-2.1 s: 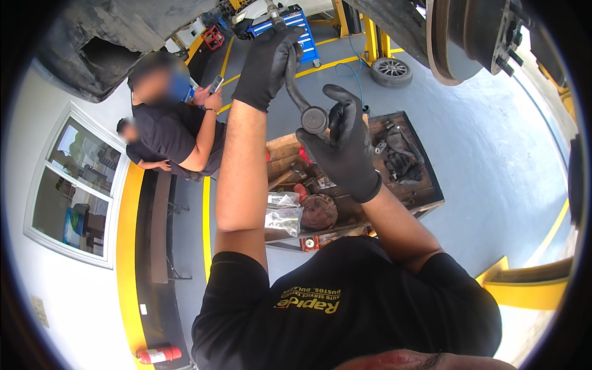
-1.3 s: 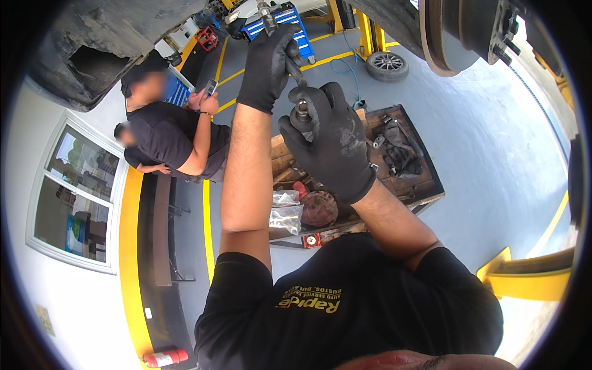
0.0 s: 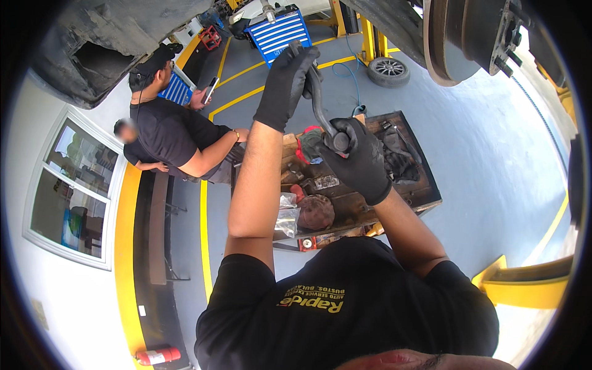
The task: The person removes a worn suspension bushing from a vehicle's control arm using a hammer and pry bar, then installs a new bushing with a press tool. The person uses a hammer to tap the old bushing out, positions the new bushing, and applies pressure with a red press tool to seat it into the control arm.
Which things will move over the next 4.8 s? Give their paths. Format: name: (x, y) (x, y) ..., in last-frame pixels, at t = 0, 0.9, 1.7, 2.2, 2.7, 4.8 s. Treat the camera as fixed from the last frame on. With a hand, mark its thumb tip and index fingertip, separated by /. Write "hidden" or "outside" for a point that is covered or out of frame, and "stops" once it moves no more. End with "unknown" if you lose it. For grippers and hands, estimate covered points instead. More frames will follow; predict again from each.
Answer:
curved metal tie rod end: (319, 111) (357, 196) (364, 186) stops
inner tie rod with rubber boot: (266, 7) (266, 7) outside hidden hidden (238, 12)
small metal lock nut: (271, 18) (271, 18) outside hidden hidden hidden
left hand: (315, 54)/(314, 61) (322, 225)/(319, 222) (274, 5)/(267, 20) (247, 4)/(267, 5) (257, 4)/(264, 5) (274, 0)/(268, 17)
right hand: (327, 146)/(333, 128) (375, 197)/(375, 192) (384, 208)/(388, 197) (381, 210)/(385, 203) (382, 210)/(383, 202) unknown

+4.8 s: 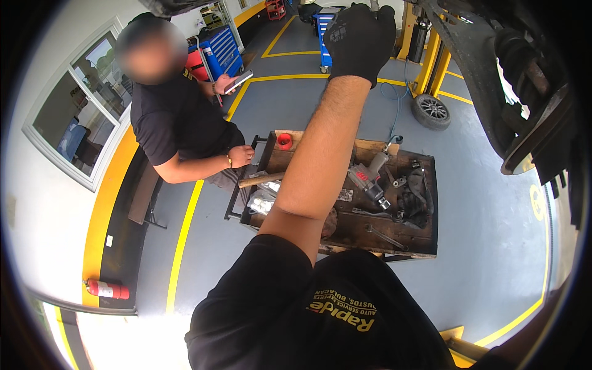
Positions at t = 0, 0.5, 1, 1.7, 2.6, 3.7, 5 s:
inner tie rod with rubber boot: (375, 5) (374, 1) outside outside (364, 0) outside outside
small metal lock nut: hidden hidden (375, 14) (363, 19) (364, 26) (365, 20) (379, 18)
left hand: (385, 6)/(367, 18) (385, 11)/(381, 24) (384, 11)/(375, 31) (361, 6)/(384, 19) (358, 6)/(377, 29) (353, 7)/(374, 20) (306, 230)/(303, 235)

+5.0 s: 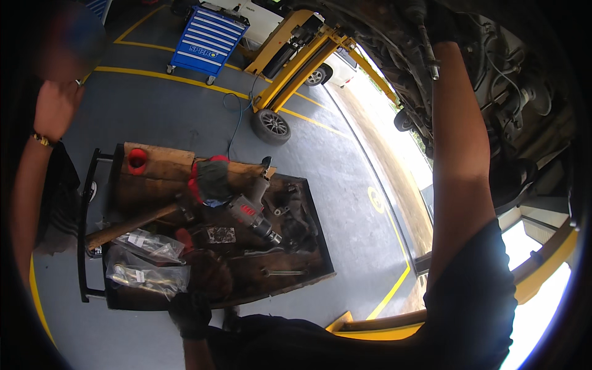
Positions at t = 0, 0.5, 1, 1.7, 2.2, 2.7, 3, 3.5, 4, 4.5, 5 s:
inner tie rod with rubber boot: (426, 46) (426, 46) (426, 46) (430, 37) (426, 36) (429, 36) (422, 34) (425, 32) (424, 35) hidden hidden
small metal lock nut: (434, 68) (434, 68) (434, 68) (427, 55) (422, 58) (418, 58) (416, 59) hidden hidden hidden hidden
left hand: (200, 293)/(196, 300) (196, 287)/(194, 291) (302, 191)/(285, 188) (413, 43)/(409, 67) (418, 41)/(398, 63) (425, 51)/(398, 62) (416, 45)/(395, 57) (420, 44)/(395, 53) (424, 48)/(397, 49) (414, 37)/(393, 47) (430, 44)/(431, 62)
right hand: outside outside (385, 66)/(365, 53) (284, 273)/(283, 265) (282, 272)/(282, 271) (282, 272)/(282, 270) (282, 271)/(282, 269) (284, 271)/(284, 272) (286, 273)/(286, 273) (287, 271)/(287, 268) (287, 269)/(287, 268)

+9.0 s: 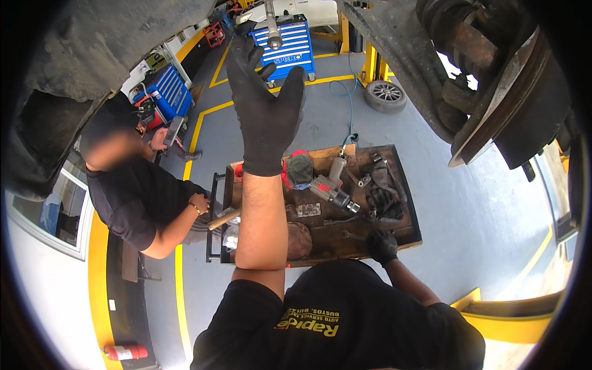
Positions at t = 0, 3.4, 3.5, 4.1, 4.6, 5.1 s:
inner tie rod with rubber boot: (270, 16) hidden hidden (269, 14) (273, 27) (273, 30)
left hand: (299, 69)/(251, 38) (275, 26)/(278, 34) (277, 26)/(282, 35) (274, 33)/(290, 35) (270, 34)/(288, 30) (265, 34)/(284, 30)
right hand: (369, 239)/(371, 239) (354, 212)/(355, 207) (348, 199)/(350, 193) (276, 14)/(293, 10) (275, 16)/(283, 15) (273, 17)/(287, 13)

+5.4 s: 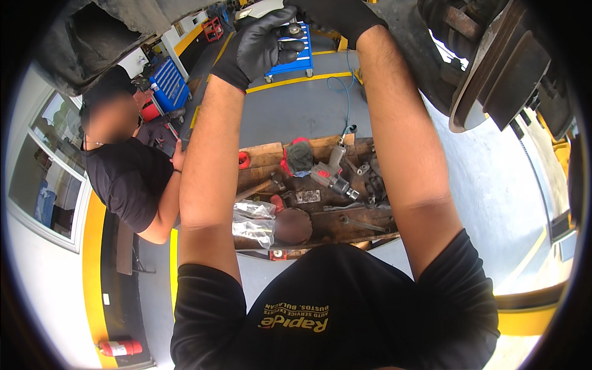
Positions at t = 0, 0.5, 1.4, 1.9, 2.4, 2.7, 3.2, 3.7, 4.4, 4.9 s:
inner tie rod with rubber boot: (292, 17) outside outside outside hidden hidden hidden hidden (290, 1) (290, 1)
left hand: (281, 23)/(297, 20) (274, 20)/(290, 19) (265, 23)/(279, 18) (263, 18)/(281, 13) unknown
right hand: (290, 3)/(298, 2) (282, 7)/(297, 4) outside outside unknown

